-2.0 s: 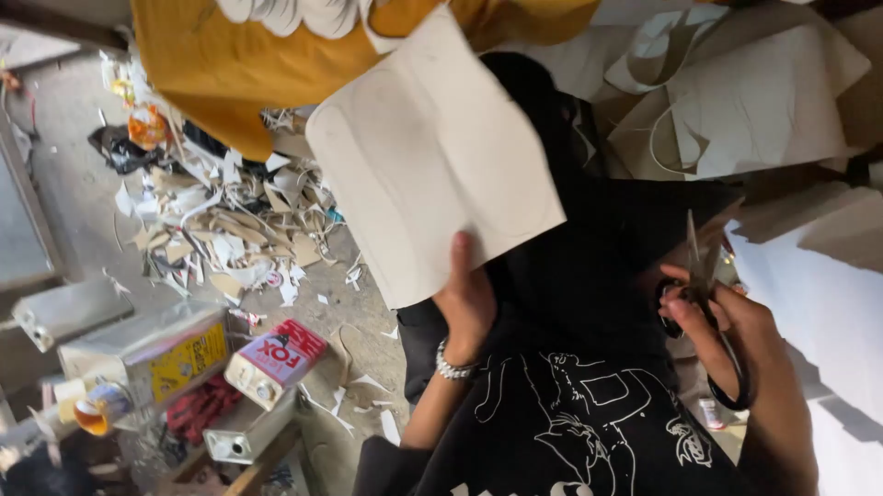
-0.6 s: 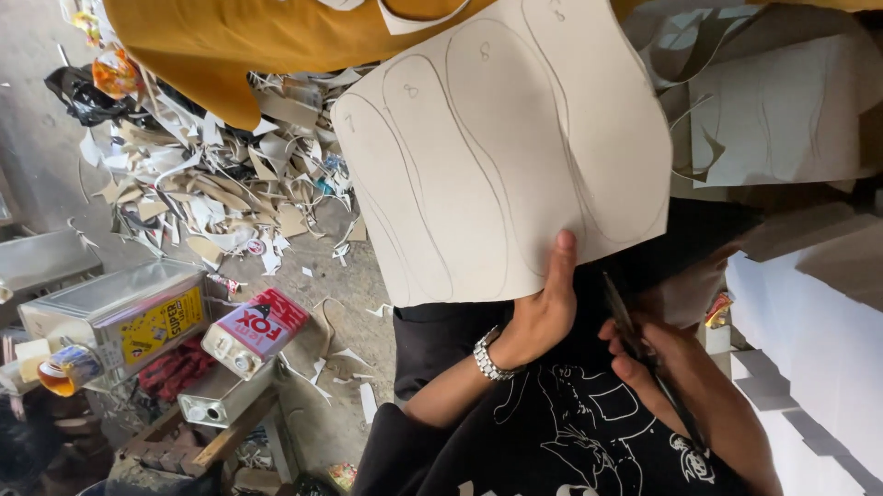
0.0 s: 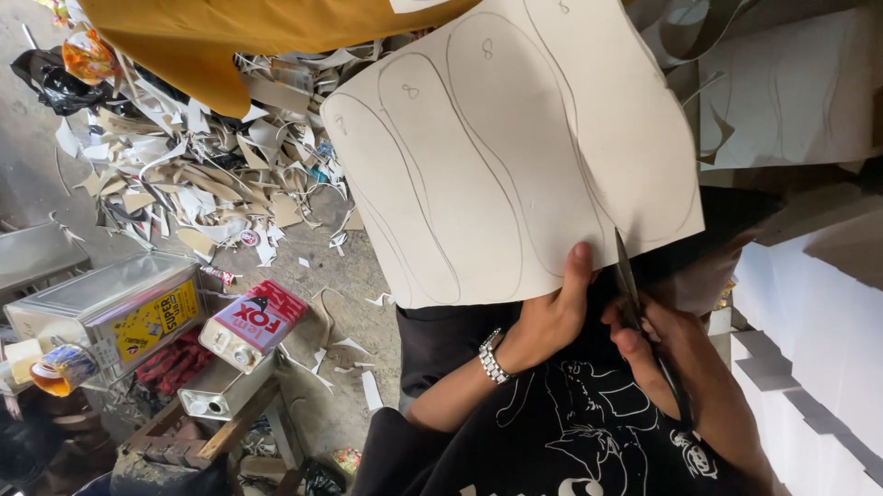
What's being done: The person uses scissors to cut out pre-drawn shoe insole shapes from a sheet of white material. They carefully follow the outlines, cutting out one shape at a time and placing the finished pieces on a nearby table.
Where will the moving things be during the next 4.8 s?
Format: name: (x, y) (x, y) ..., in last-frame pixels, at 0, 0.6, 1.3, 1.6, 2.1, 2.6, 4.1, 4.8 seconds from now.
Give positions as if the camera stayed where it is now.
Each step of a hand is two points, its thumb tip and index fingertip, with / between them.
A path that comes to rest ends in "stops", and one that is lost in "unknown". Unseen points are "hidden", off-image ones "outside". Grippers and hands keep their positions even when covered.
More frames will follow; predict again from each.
black-handled scissors: (633, 306) (639, 304) (653, 306) (650, 308) (649, 302) (649, 295) (659, 291) (659, 261)
white sheet with insole outlines: (497, 165) (504, 172) (505, 182) (506, 186) (503, 186) (504, 185) (512, 192) (513, 197)
left hand: (585, 250)/(596, 278) (599, 281)/(601, 254) (620, 302)/(606, 273) (621, 301)/(607, 271) (619, 284)/(618, 295) (619, 289)/(619, 284) (617, 290)/(610, 316) (605, 293)/(606, 261)
right hand: (618, 330)/(606, 328) (611, 327)/(618, 318) (618, 325)/(636, 327) (623, 327)/(636, 330) (623, 314)/(632, 337) (618, 308)/(631, 336) (619, 282)/(635, 316) (625, 266)/(644, 286)

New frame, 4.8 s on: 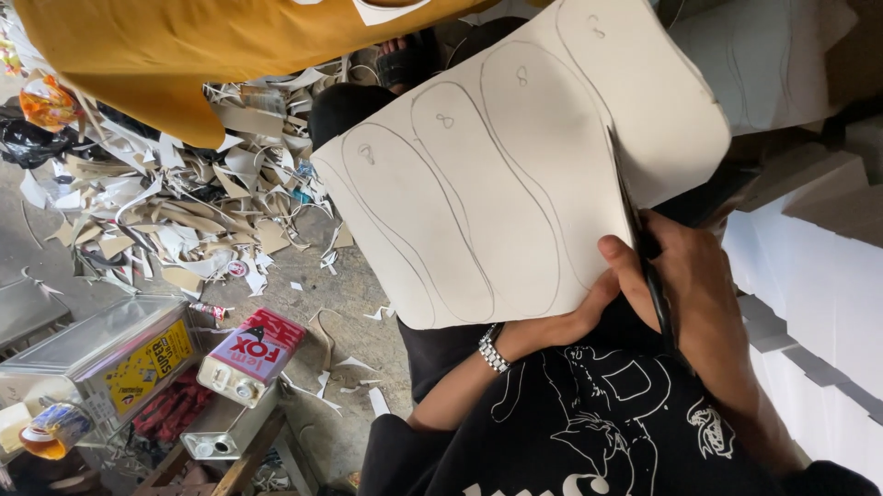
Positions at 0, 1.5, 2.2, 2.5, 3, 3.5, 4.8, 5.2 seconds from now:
black-handled scissors: (637, 234) (631, 185) (634, 171) (632, 161) (632, 136) (632, 123) (689, 142) (703, 148)
white insole piece: hidden (641, 82) (639, 42) (638, 36) (635, 26) (620, 10) (736, 22) (766, 5)
left hand: (591, 273)/(588, 242) (624, 23)/outside outside outside outside outside outside outside
right hand: (605, 244)/(626, 261) (584, 202)/(635, 203) (590, 181)/(633, 187) (588, 182)/(629, 183) (586, 166)/(635, 164) (576, 155)/(651, 157) (631, 168)/(694, 168) (642, 166)/(708, 174)

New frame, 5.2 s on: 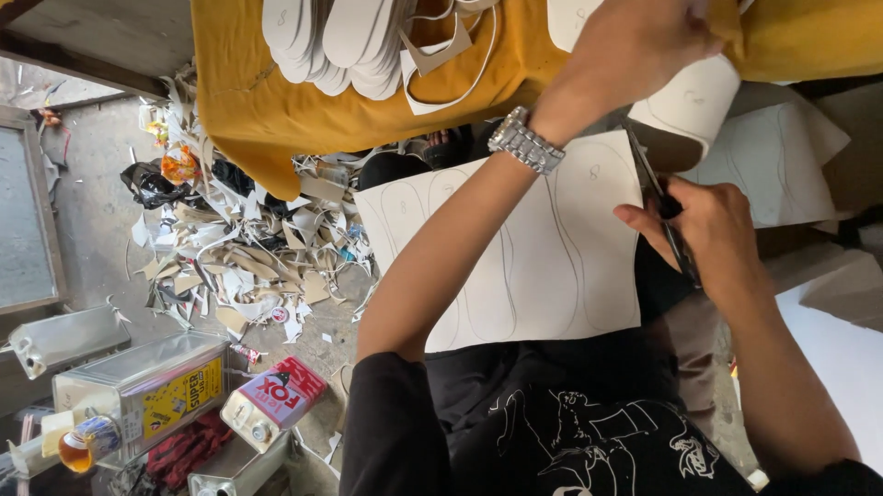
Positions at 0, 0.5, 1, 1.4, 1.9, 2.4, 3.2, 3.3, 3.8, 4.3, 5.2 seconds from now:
black-handled scissors: (662, 203) (791, 218) (525, 289) (507, 307) (516, 311) (526, 318) (533, 317) (532, 317) (536, 314) (544, 309) (559, 307)
white insole piece: (687, 103) (615, 246) (462, 297) (430, 307) (437, 304) (452, 316) (456, 303) (458, 305) (457, 310) (457, 316) (450, 328)
left hand: (719, 48)/(692, 35) (661, 228)/(653, 216) (453, 271)/(451, 293) (422, 278)/(416, 286) (425, 277)/(419, 286) (432, 274)/(432, 290) (455, 288)/(454, 300) (464, 294)/(465, 306) (459, 296)/(461, 318) (466, 305)/(464, 324) (462, 332)/(468, 325)
right hand: (616, 214)/(668, 224) (718, 247)/(719, 195) (508, 327)/(502, 285) (480, 346)/(502, 315) (480, 354)/(519, 326) (481, 341)/(528, 339) (486, 361)/(536, 324) (485, 360)/(528, 311) (493, 370)/(529, 308) (504, 368)/(540, 302) (527, 375)/(558, 302)

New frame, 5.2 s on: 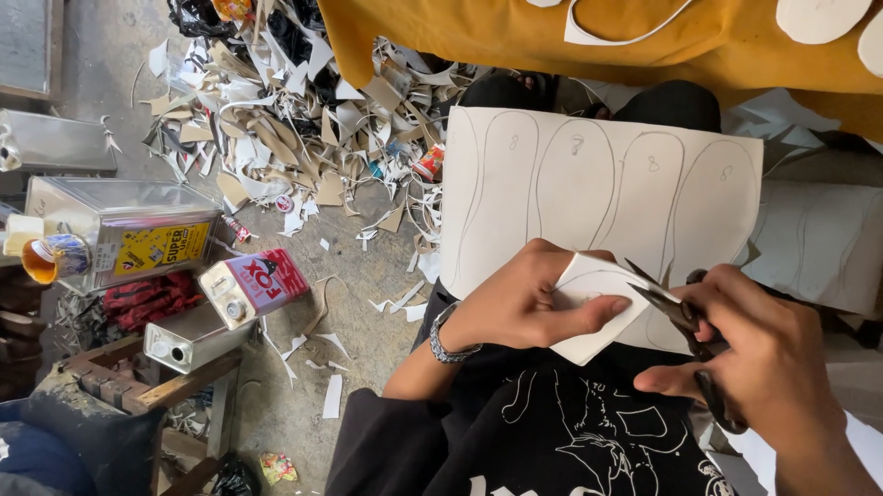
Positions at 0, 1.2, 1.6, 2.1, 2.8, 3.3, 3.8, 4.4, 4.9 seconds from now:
white insole piece: (596, 303) (557, 308) (550, 287) (545, 290) (537, 276) (529, 261) (535, 239) (545, 230) (542, 221)
left hand: (615, 313)/(618, 306) (605, 361)/(615, 327) (640, 284)/(650, 303) (631, 300)/(640, 281) (631, 311)/(635, 293) (618, 313)/(614, 277) (589, 311)/(623, 289) (609, 322)/(614, 293) (598, 278)/(603, 279)
right hand: (624, 375)/(680, 313) (628, 327)/(681, 314) (613, 342)/(657, 315) (615, 346)/(667, 307) (619, 356)/(668, 325) (624, 359)/(680, 333) (627, 372)/(708, 346) (626, 360)/(691, 325) (618, 361)/(686, 320)

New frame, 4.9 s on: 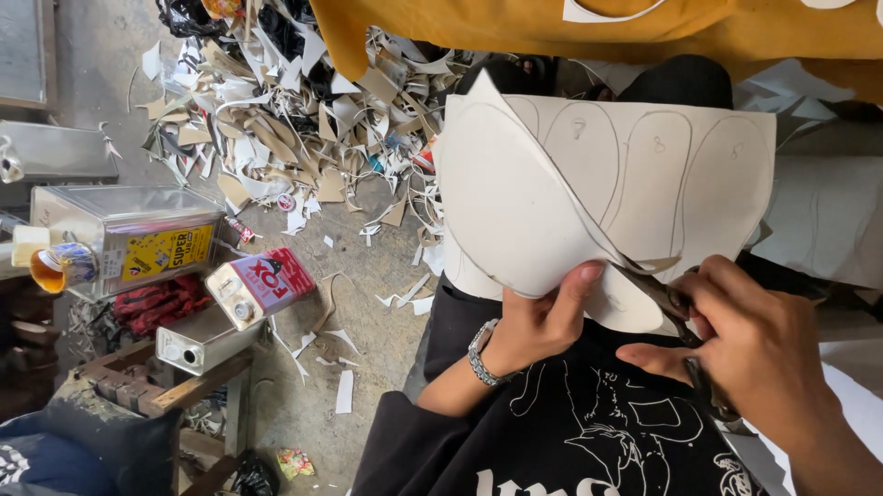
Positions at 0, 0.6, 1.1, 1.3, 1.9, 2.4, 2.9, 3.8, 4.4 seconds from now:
white insole piece: (534, 214) (552, 220) (566, 218) (566, 214) (570, 209) (570, 220) (573, 232) (583, 239) (593, 254)
left hand: (593, 270)/(598, 271) (614, 279)/(618, 281) (630, 299)/(626, 305) (629, 297)/(628, 299) (606, 264)/(596, 280) (606, 273)/(596, 277) (608, 281)/(599, 297) (613, 266)/(600, 282) (621, 280)/(607, 292)
right hand: (617, 352)/(686, 309) (618, 361)/(681, 324) (622, 361)/(674, 330) (618, 351)/(667, 330) (616, 344)/(673, 316) (612, 332)/(670, 306) (614, 341)/(670, 304) (609, 344)/(677, 296) (623, 340)/(689, 303)

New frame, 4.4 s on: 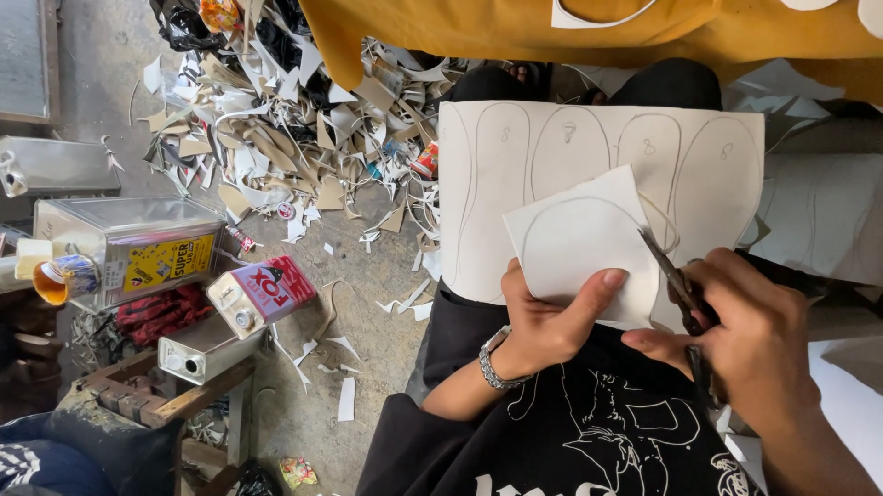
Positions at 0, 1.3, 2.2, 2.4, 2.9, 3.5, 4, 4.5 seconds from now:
black-handled scissors: (684, 296) (687, 295) (691, 294) (704, 301) (717, 291) (648, 294) (666, 307) (677, 305)
white insole piece: (586, 251) (606, 280) (593, 284) (585, 293) (574, 306) (514, 284) (525, 289) (506, 253)
left hand: (613, 276)/(600, 288) (609, 284)/(602, 286) (593, 295)/(600, 270) (592, 296)/(594, 282) (493, 240)/(548, 260) (608, 269)/(618, 304) (582, 289)/(615, 279) (602, 290)/(598, 307)
right hand: (617, 336)/(683, 299) (618, 344)/(692, 306) (634, 344)/(701, 298) (636, 353)/(694, 282) (646, 330)/(704, 296) (586, 332)/(629, 292) (604, 338)/(651, 309) (610, 337)/(673, 311)

